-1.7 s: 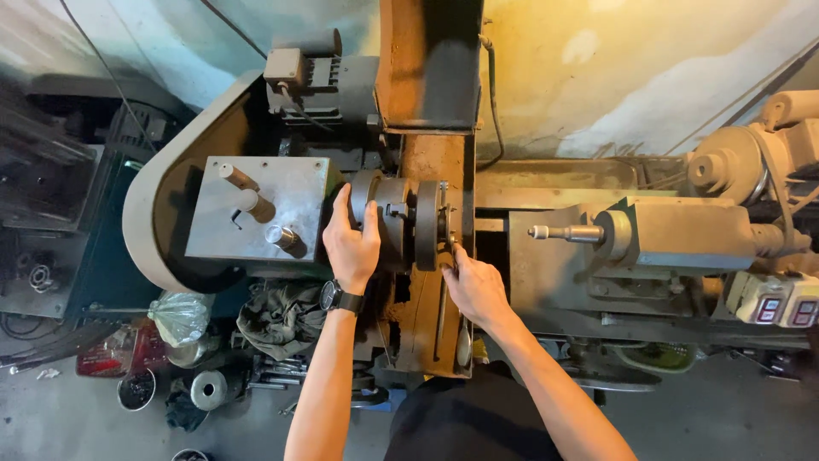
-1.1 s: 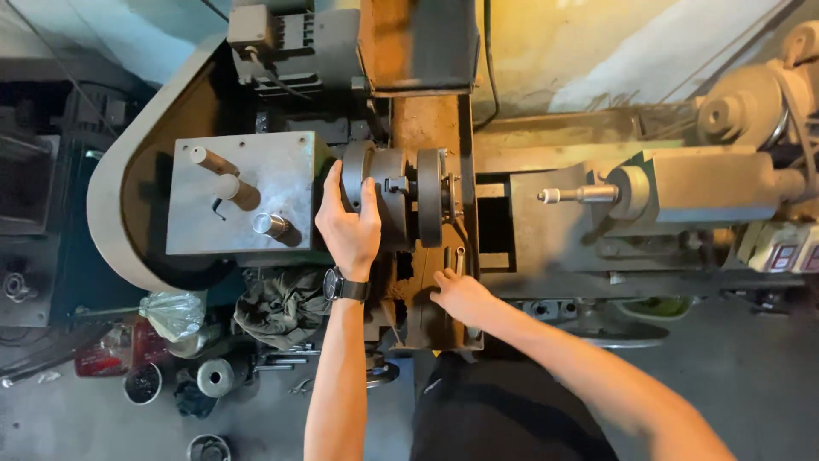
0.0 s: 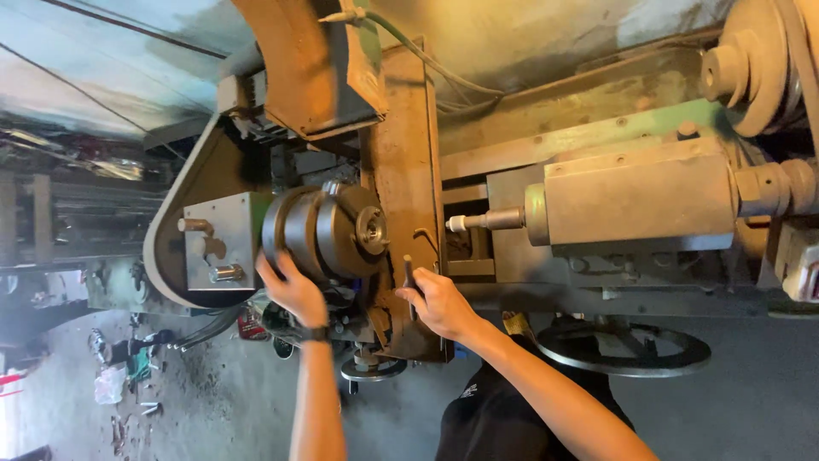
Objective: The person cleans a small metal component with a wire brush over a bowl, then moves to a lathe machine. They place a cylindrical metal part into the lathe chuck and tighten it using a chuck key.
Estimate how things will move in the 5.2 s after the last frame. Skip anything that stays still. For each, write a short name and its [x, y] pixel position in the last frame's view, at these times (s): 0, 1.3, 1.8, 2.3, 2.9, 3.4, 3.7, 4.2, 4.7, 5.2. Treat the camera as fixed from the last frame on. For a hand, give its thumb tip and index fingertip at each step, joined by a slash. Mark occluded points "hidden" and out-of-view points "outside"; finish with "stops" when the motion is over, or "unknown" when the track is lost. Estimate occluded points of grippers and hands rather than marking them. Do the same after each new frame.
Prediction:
round lathe chuck: [322, 232] [320, 254] [328, 243] [322, 239] [313, 249] [325, 244] [324, 241] [320, 239] [315, 241] [325, 243]
dark metal rod: [411, 287] [382, 226] [348, 153] [378, 142] [380, 148] [317, 157] [312, 158] [343, 147] [346, 147] [342, 161]
left hand: [285, 253]/[272, 250] [278, 213]/[269, 207] [286, 200]/[277, 203] [280, 244]/[266, 239] [264, 249]/[252, 241] [287, 197]/[277, 201] [286, 196]/[276, 201] [273, 212]/[263, 212] [294, 301]/[275, 294] [288, 197]/[279, 200]
right hand: [400, 295]/[413, 292] [374, 218]/[380, 227] [337, 152]/[351, 157] [368, 133]/[375, 144] [371, 141]/[376, 150] [310, 169]/[329, 175] [310, 175]/[329, 177] [330, 143]/[343, 148] [334, 140]/[349, 151] [332, 148]/[343, 155]

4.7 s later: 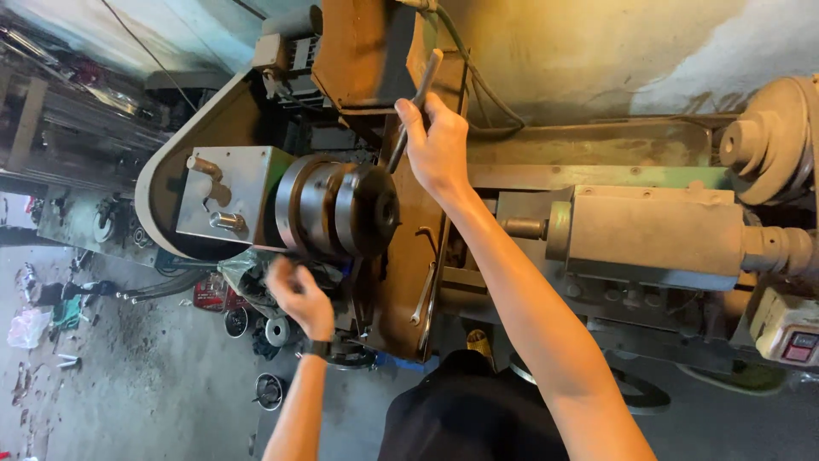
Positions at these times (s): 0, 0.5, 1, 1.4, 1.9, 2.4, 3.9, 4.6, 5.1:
round lathe chuck: [337, 207] [346, 211] [351, 207] [347, 203] [342, 203] [333, 211] [361, 209] [348, 207] [341, 201]
dark metal rod: [415, 111] [402, 127] [382, 123] [397, 105] [407, 108] [426, 106] [441, 280] [445, 278] [420, 280]
left hand: [303, 264]/[285, 254] [319, 155]/[306, 156] [310, 164]/[297, 163] [307, 162]/[292, 161] [341, 279]/[339, 267] [265, 195]/[254, 180] [335, 154]/[316, 162] [319, 275]/[319, 268] [298, 141]/[288, 131]
right hand: [401, 102]/[410, 117] [391, 110]/[398, 122] [367, 126]/[390, 140] [383, 96]/[398, 114] [395, 96]/[409, 116] [411, 94]/[425, 118] [437, 276]/[431, 279] [440, 273]/[433, 275] [407, 316]/[391, 307]

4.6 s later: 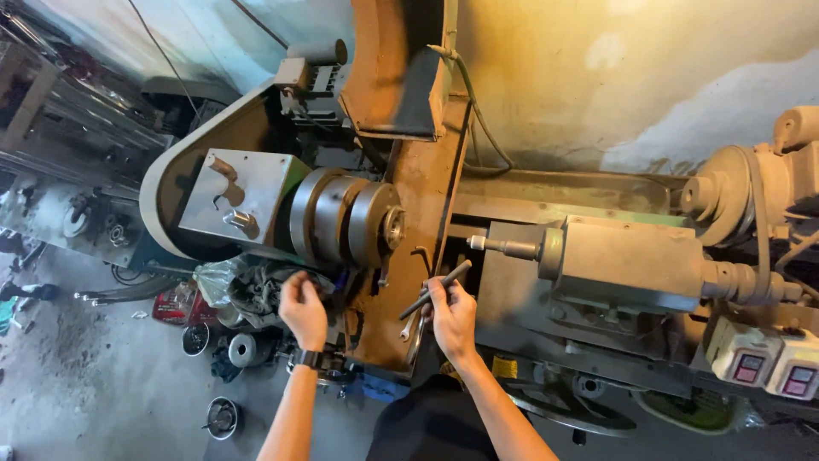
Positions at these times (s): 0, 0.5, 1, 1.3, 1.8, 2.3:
round lathe chuck: [346, 219] [346, 208] [361, 213] [364, 208] stops
dark metal rod: [435, 289] [410, 292] [408, 295] stops
silver combination wrench: [411, 323] [411, 323] [407, 321] [404, 319] [401, 318] [432, 238]
left hand: [309, 281]/[310, 275] [314, 148]/[306, 139] [331, 166]/[314, 173] [335, 163]/[319, 170] [337, 165]/[320, 167] [340, 165]/[323, 163]
right hand: [433, 282]/[425, 286] [396, 325]/[381, 315] [423, 293]/[423, 285] [421, 290]/[425, 285] [403, 312]/[400, 309] [432, 244]/[437, 232]

